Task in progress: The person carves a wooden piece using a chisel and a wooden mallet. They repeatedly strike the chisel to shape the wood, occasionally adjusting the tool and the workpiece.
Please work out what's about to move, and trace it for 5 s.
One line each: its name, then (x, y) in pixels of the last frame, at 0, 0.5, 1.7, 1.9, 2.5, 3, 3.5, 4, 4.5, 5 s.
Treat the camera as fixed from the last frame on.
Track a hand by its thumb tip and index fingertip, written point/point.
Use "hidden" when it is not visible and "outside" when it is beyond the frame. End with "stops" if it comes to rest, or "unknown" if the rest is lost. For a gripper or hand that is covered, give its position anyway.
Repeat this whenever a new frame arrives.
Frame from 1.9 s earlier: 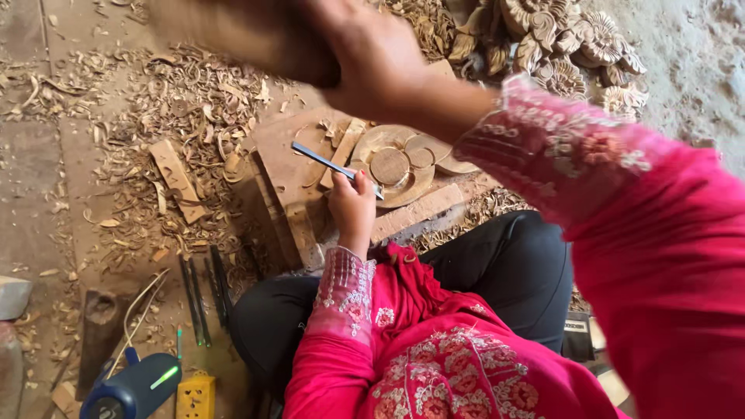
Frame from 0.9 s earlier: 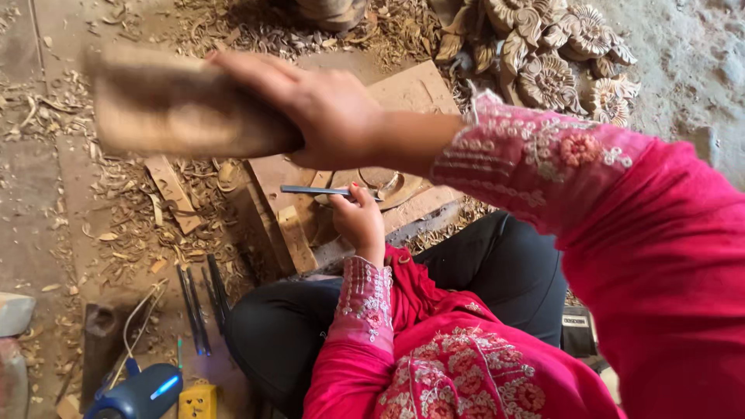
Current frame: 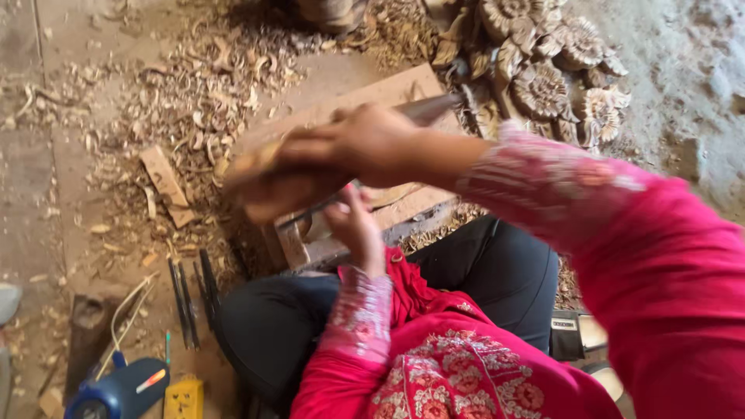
wooden mallet: (309, 169) (327, 99) (312, 165) (319, 164) (542, 206) (547, 238) (553, 233) (546, 225) (551, 187) (526, 72)
metal chisel: (332, 204) (334, 181) (351, 199) (352, 206) (308, 183) (366, 195) (451, 177) (420, 150) (426, 152) (418, 139)
left hand: (350, 184)/(350, 185) (354, 180)/(347, 183) (366, 190)/(362, 192) (372, 191)/(378, 197) (311, 183)/(310, 171) (372, 194)/(362, 198) (469, 172)/(478, 156) (446, 122)/(439, 121) (449, 121)/(445, 129) (428, 113)/(429, 124)
right hand: (336, 172)/(276, 158) (376, 119)/(318, 57) (318, 167)/(250, 176) (316, 181)/(244, 177) (540, 242)/(559, 179) (543, 271)/(572, 215) (546, 264)/(578, 213) (544, 257)/(575, 201) (540, 223)/(578, 165) (518, 125)/(563, 58)

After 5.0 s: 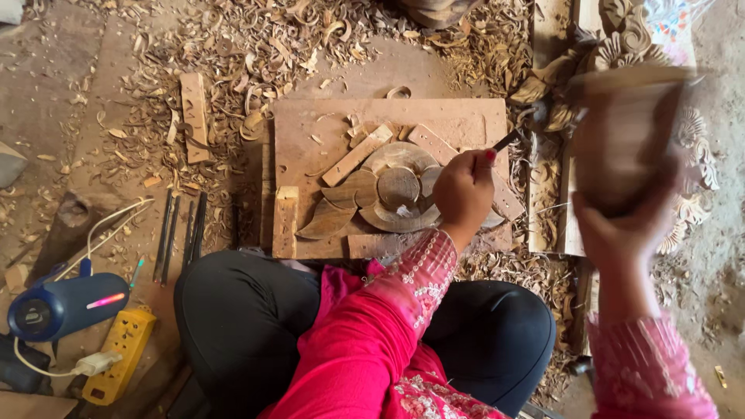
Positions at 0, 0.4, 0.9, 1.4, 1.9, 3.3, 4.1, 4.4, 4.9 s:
wooden mallet: (623, 151) (561, 159) (586, 183) (595, 147) (566, 143) (516, 258) (425, 200) (410, 221) (410, 221)
metal chisel: (468, 170) (463, 173) (489, 186) (459, 165) (456, 168) (354, 158) (312, 264) (264, 260) (291, 207)
wooden work board with flower carving: (393, 182) (393, 182) (393, 182) (393, 182) (393, 182) (393, 182) (393, 182) (393, 182) (386, 199)
left hand: (491, 149)/(487, 159) (489, 149)/(484, 158) (520, 174)/(515, 179) (481, 142)/(477, 154) (479, 144)/(473, 154) (367, 170)/(375, 155) (348, 267)/(342, 258) (295, 254)/(287, 245) (312, 207)/(286, 211)
right hand: (583, 204)/(675, 156) (546, 198)/(609, 142) (550, 215)/(627, 179) (554, 200)/(627, 148) (548, 187)/(612, 136) (497, 291)/(553, 244) (424, 236)/(467, 176) (525, 195)/(546, 195) (501, 251)/(511, 252)

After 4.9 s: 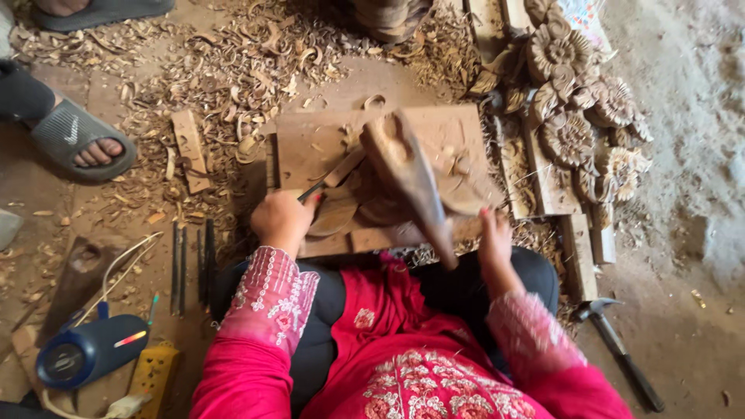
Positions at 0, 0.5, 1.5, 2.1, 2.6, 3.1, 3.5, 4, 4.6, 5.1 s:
wooden mallet: (407, 178) (407, 178) (484, 193) (530, 107) (505, 85) (482, 79) (466, 88) (507, 40) (504, 37) (428, 92)
metal chisel: (297, 203) (289, 214) (423, 160) (415, 142) (414, 139) (408, 132) (402, 132) (389, 125) (384, 128) (382, 137)
wooden work board with flower carving: (378, 183) (371, 191) (379, 159) stops
left hand: (316, 198)/(293, 208) (305, 208)/(279, 211) (461, 159)/(454, 151) (441, 124)/(435, 136) (437, 118)/(430, 131) (423, 112)/(420, 127) (416, 110)/(413, 124) (398, 105)/(397, 119) (390, 107)/(390, 119) (391, 111)/(391, 122)
right hand: (486, 210)/(495, 212) (440, 214)/(459, 193) (481, 235)/(516, 185) (506, 161)/(555, 118) (498, 137)/(537, 87) (484, 117)/(530, 66) (473, 113)/(494, 67) (484, 72)/(519, 33) (466, 92)/(468, 56) (452, 117)/(472, 66)

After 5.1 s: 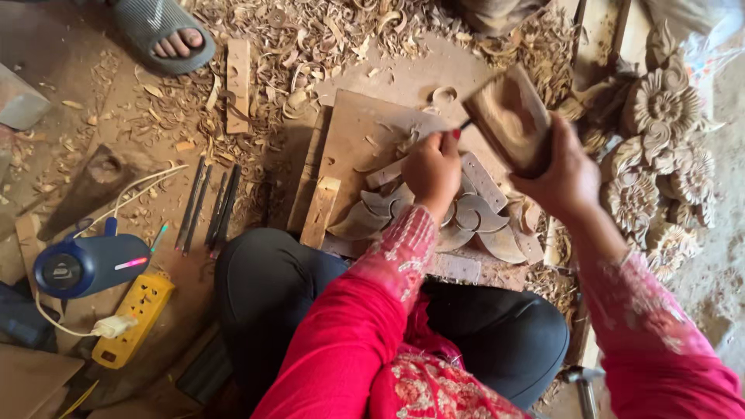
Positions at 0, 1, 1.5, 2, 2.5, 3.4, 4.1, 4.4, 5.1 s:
wooden mallet: (514, 128) (555, 168) (527, 220) (551, 266) (567, 254) (620, 150) (530, 110) (519, 107) (600, 127)
metal chisel: (436, 151) (441, 170) (437, 195) (433, 207) (466, 191) (452, 150) (437, 144) (434, 146) (445, 152)
left hand: (460, 127)/(453, 138) (468, 155)/(461, 161) (479, 189)/(467, 191) (465, 217)/(452, 215) (510, 203)/(502, 203) (478, 129)/(475, 147) (465, 111)/(458, 129) (459, 113)/(453, 132) (471, 129)/(461, 146)
right hand: (525, 159)/(573, 113) (525, 210)/(578, 172) (515, 251)/(572, 219) (521, 298)/(560, 248) (538, 278)/(591, 226) (570, 185)/(670, 143) (550, 149)/(615, 87) (538, 143)/(602, 82) (559, 168)/(645, 123)

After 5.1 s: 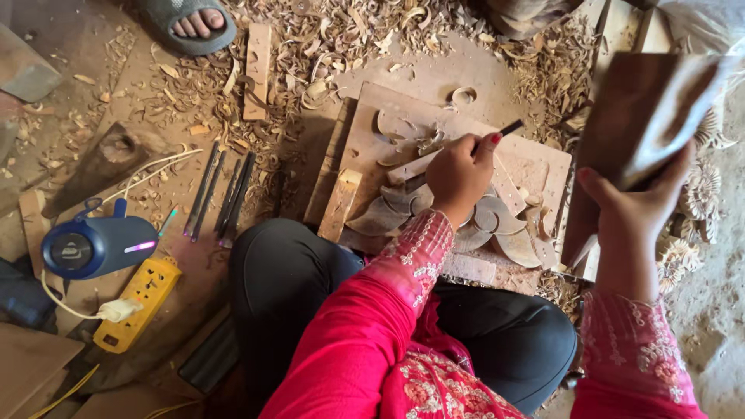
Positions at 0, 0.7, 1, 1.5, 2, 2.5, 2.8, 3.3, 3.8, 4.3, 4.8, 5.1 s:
wooden mallet: (629, 140) (600, 180) (566, 231) (559, 241) (563, 252) (594, 246) (626, 246) (565, 258) (492, 224) (495, 245) (483, 251) (550, 224)
metal chisel: (468, 157) (459, 177) (459, 181) (458, 197) (466, 245) (461, 210) (459, 207) (455, 240) (416, 252) (403, 251) (438, 262) (465, 227)
wooden work board with flower carving: (448, 189) (448, 189) (448, 189) (448, 189) (448, 189) (448, 189) (448, 189) (448, 189) (448, 189) (443, 208) stops
left hand: (497, 135)/(484, 151) (496, 163)/(476, 178) (501, 177)/(479, 186) (500, 196)/(475, 202) (506, 265)/(477, 250) (507, 226)/(490, 220) (494, 211)/(473, 215) (496, 261)/(477, 252) (440, 288)/(436, 276) (424, 289)/(425, 263) (459, 281)/(461, 269) (480, 235)/(481, 230)
right hand: (583, 179)/(676, 138) (550, 213)/(623, 189) (529, 250)/(596, 226) (519, 266)/(594, 240) (523, 272)/(599, 251) (553, 272)/(644, 244) (580, 292)/(664, 234) (536, 299)/(606, 234) (495, 264)/(552, 222) (542, 273)/(540, 284) (495, 281)/(527, 250) (534, 264)/(575, 235)

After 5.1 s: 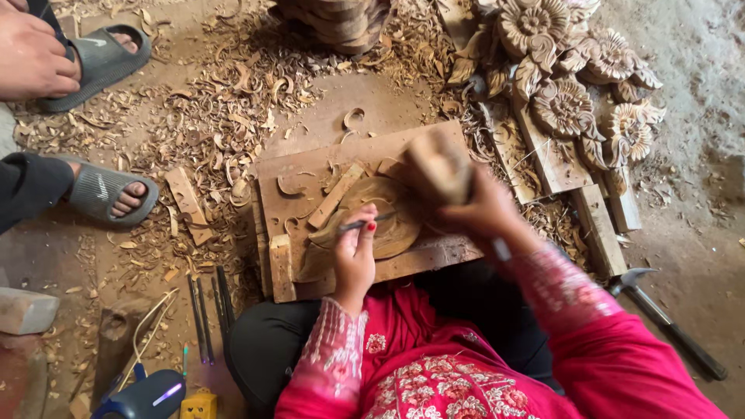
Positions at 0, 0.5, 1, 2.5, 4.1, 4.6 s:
wooden mallet: (446, 175) (492, 174) (469, 94) (397, 51) (405, 75) (380, 49)
metal chisel: (359, 225) (363, 182) (379, 166) (391, 156) (395, 162) (395, 165)
left hand: (373, 223)/(373, 219) (381, 179)/(375, 181) (393, 169)/(383, 170) (406, 169)/(397, 168) (411, 172)/(401, 172) (410, 173)/(405, 174)
right hand: (445, 215)/(466, 172) (488, 207)/(515, 154) (464, 148)/(505, 72) (401, 86)/(372, 23) (411, 72)/(418, 37) (409, 76)/(394, 47)

